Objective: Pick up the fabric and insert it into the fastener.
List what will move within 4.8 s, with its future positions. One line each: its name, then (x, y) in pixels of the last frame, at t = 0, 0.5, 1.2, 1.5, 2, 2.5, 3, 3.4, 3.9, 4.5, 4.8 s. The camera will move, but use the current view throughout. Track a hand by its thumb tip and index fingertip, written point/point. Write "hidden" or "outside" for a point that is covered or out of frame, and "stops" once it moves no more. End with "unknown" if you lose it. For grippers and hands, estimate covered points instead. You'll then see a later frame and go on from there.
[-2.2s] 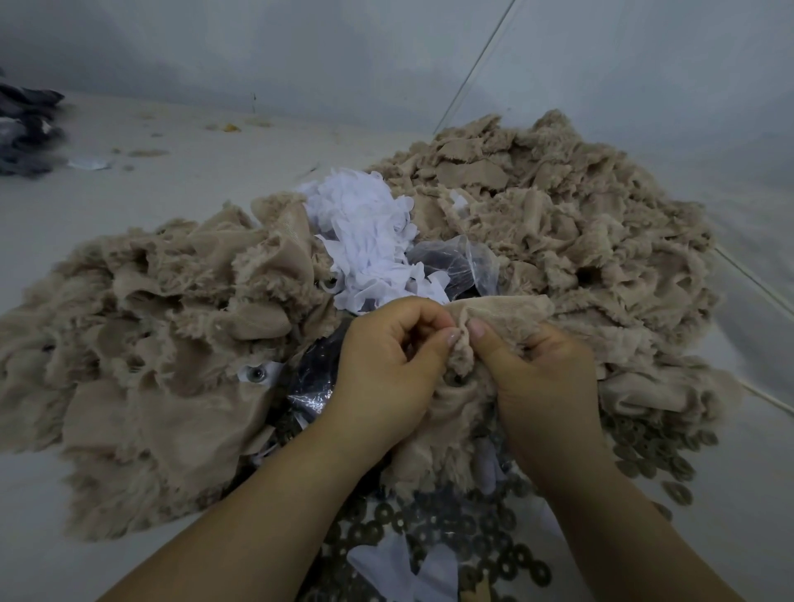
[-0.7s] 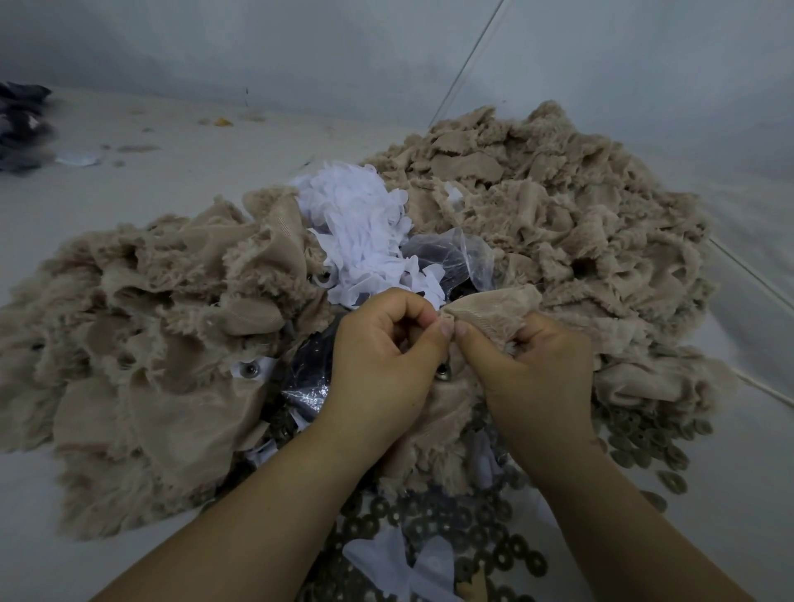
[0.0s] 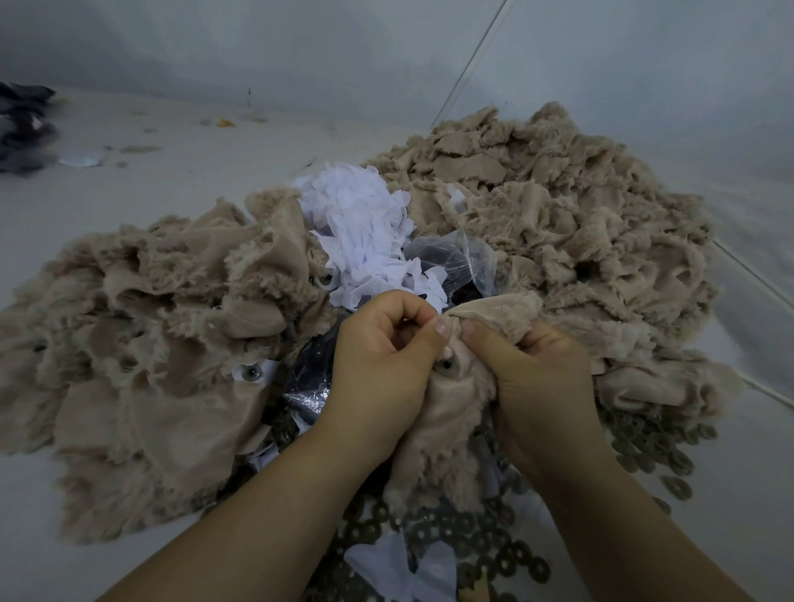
left hand: (445, 322)/(444, 335) (451, 329)/(448, 334) (458, 338)/(462, 328) (460, 343)/(466, 331) (454, 324)/(441, 322) (443, 324)/(445, 337) (452, 316)/(454, 344) (440, 316)/(447, 345) (419, 305)/(430, 335) (439, 319)/(447, 341) (435, 320)/(443, 351)
right hand: (463, 325)/(459, 326) (461, 321)/(476, 346) (468, 326)/(467, 331) (475, 329)/(455, 327) (456, 325)/(423, 325) (460, 316)/(419, 324) (460, 315)/(425, 322) (476, 303)/(434, 331) (505, 293)/(460, 329) (452, 323)/(430, 323) (453, 331)/(420, 338)

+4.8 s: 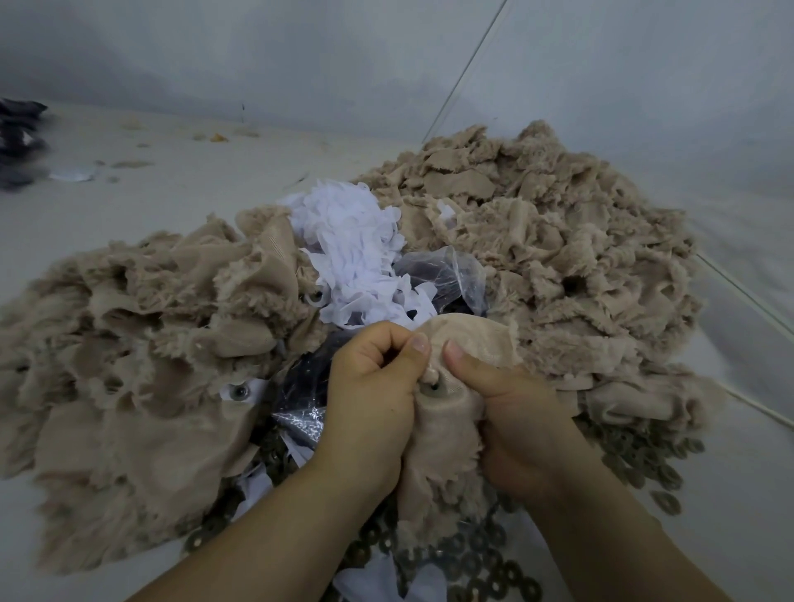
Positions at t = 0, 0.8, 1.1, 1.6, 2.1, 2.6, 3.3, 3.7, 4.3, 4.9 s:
beige plush fabric piece: (447, 418) (450, 421) (450, 420) (447, 421) (441, 409) (444, 404) (437, 404) (436, 407) stops
left hand: (424, 338)/(432, 370) (423, 331)/(422, 373) (418, 332)/(429, 374) (414, 330)/(422, 369) (408, 314)/(419, 348) (437, 333)/(433, 342) (445, 341)/(434, 346) (444, 346)/(432, 354) (448, 356)/(437, 362) (442, 350)/(437, 352)
right hand: (442, 349)/(409, 355) (440, 353)/(401, 352) (439, 356)/(398, 355) (437, 362)/(402, 346) (444, 356)/(414, 347) (470, 329)/(443, 333) (456, 345)/(439, 333) (452, 347)/(439, 343) (460, 360)/(457, 366) (458, 353)/(456, 358)

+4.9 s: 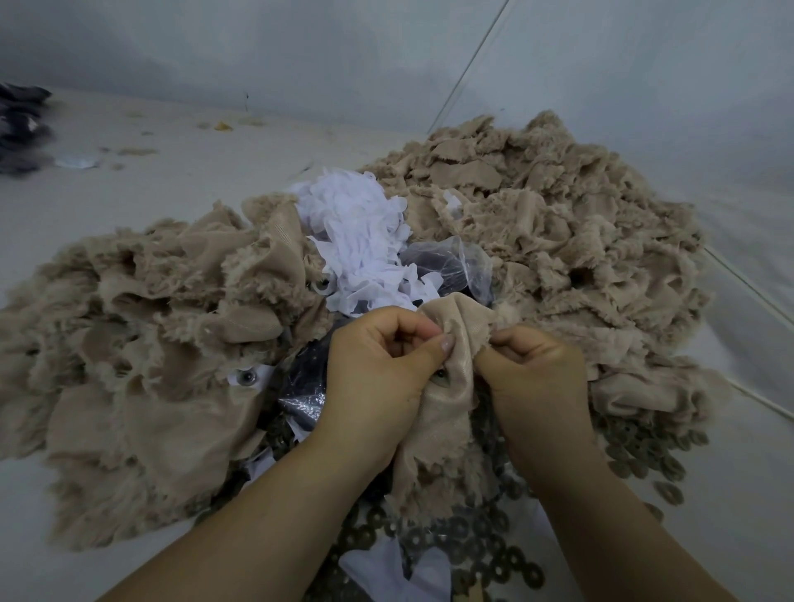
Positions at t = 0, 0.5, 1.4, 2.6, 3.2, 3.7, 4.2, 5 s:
beige plush fabric piece: (444, 401) (446, 415) (449, 407) (447, 410) (454, 410) (454, 414) (461, 417) (391, 415)
left hand: (449, 339)/(444, 341) (450, 351)/(447, 348) (437, 338)/(442, 343) (453, 336)/(442, 349) (447, 342)/(456, 344) (438, 340)/(435, 359) (447, 349)/(463, 348) (382, 338)/(409, 342)
right hand: (464, 342)/(462, 347) (451, 334)/(458, 370) (469, 327)/(462, 349) (451, 332)/(463, 369) (464, 331)/(461, 355) (458, 331)/(457, 371) (468, 339)/(484, 294) (496, 411)/(476, 397)

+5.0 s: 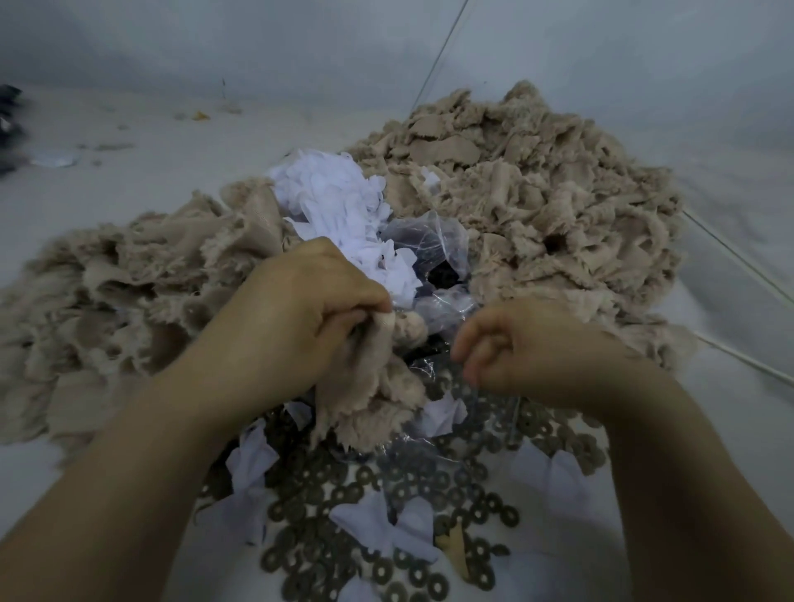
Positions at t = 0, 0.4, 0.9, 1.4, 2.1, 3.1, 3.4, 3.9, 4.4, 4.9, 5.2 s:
beige plush fabric piece: (370, 379) (391, 377) (429, 393) (427, 417) (439, 405) (415, 368) (424, 377) (448, 412) (439, 398) stops
white fabric cutout with holes: (440, 413) (450, 377) (453, 304) (455, 310) (439, 307) (470, 319) (462, 321) (444, 307) (476, 309) (438, 308) (428, 279)
left hand: (357, 308)/(384, 311) (378, 315)/(400, 314) (431, 339)/(453, 340) (424, 367)/(446, 369) (431, 351)/(449, 345) (405, 309)/(414, 297) (407, 320)/(425, 309) (444, 346)/(456, 343) (417, 335)/(429, 324) (422, 335)/(440, 314) (430, 343)/(448, 327)
right hand: (473, 372)/(452, 360) (441, 374)/(456, 371) (464, 292)/(462, 296) (488, 272)/(481, 269) (446, 299)/(446, 285) (469, 306)/(462, 294) (452, 326)/(451, 357) (448, 315)/(435, 325) (466, 274)/(458, 268) (440, 288)/(441, 277) (438, 280)/(429, 267)

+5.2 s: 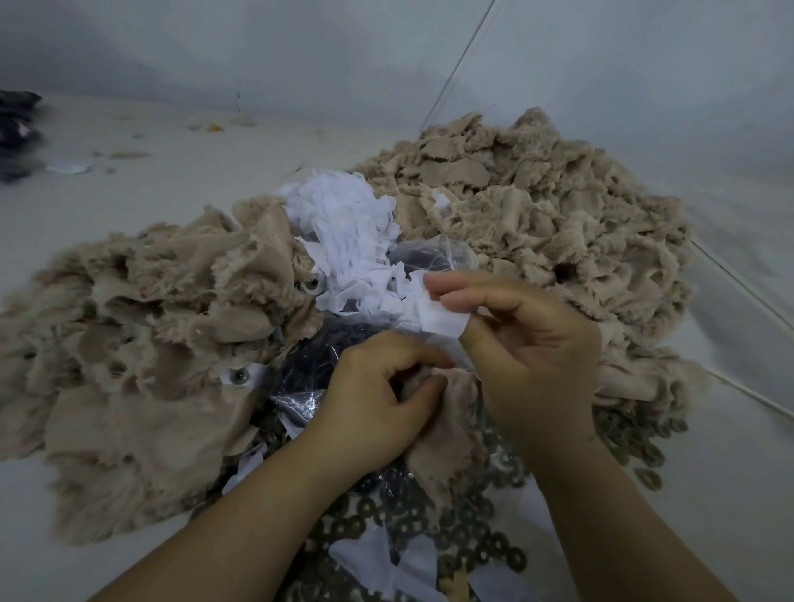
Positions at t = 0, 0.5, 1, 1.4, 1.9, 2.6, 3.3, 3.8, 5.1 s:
beige plush fabric piece: (447, 432) (443, 443) (438, 412) (437, 408) (446, 441) (444, 434) (433, 473) (444, 459) (433, 446)
white fabric cutout with holes: (440, 310) (437, 387) (466, 490) (466, 490) (450, 374) (452, 341) (452, 352) (490, 379) (488, 378)
left hand: (438, 373)/(458, 357) (421, 368)/(430, 360) (428, 359)/(443, 334) (427, 357)/(443, 333) (429, 357)/(450, 334) (426, 362)/(451, 353) (467, 379)/(456, 389) (453, 386)/(471, 386) (440, 372)/(449, 374)
right hand: (449, 310)/(443, 298) (451, 343)/(429, 347) (475, 353)/(463, 358) (464, 505)/(461, 464) (438, 343)/(459, 353) (445, 325)/(444, 335) (444, 318)/(411, 312) (468, 310)/(463, 328) (441, 396)/(471, 386)

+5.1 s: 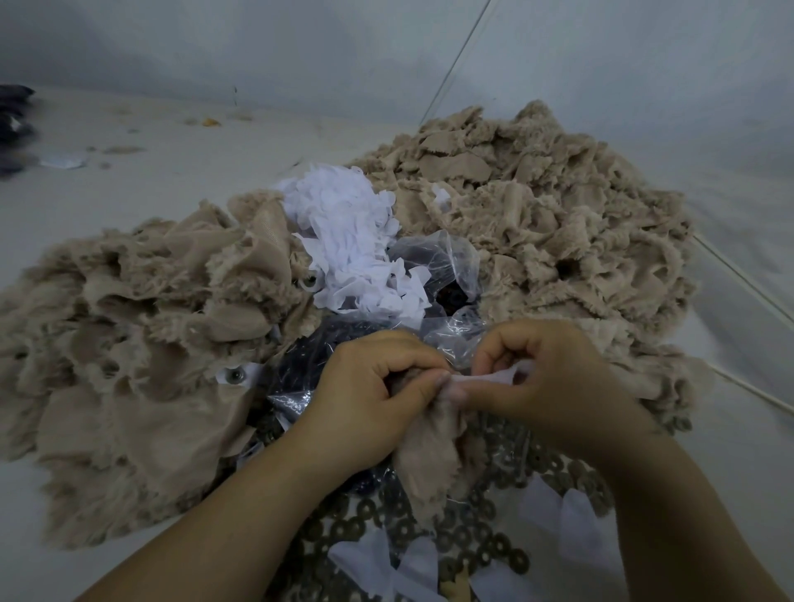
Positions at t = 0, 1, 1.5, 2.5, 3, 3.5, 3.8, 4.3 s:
beige plush fabric piece: (434, 447) (442, 456) (448, 474) (443, 442) (449, 449) (448, 450) (446, 453) (450, 446)
white fabric cutout with holes: (490, 377) (466, 367) (513, 384) (517, 433) (502, 401) (494, 402) (483, 406) (487, 400)
left hand: (441, 371)/(450, 373) (448, 381)/(458, 385) (463, 398)/(487, 379) (434, 373)/(456, 366) (435, 375)/(446, 356) (435, 364)/(441, 352) (429, 360)/(437, 342) (430, 354)/(434, 340)
right hand: (442, 397)/(472, 386) (464, 356)/(454, 357) (495, 316)/(475, 341) (472, 345)/(474, 372) (469, 354)/(449, 362) (463, 356)/(454, 352) (451, 359)/(443, 356) (462, 345)/(445, 348)

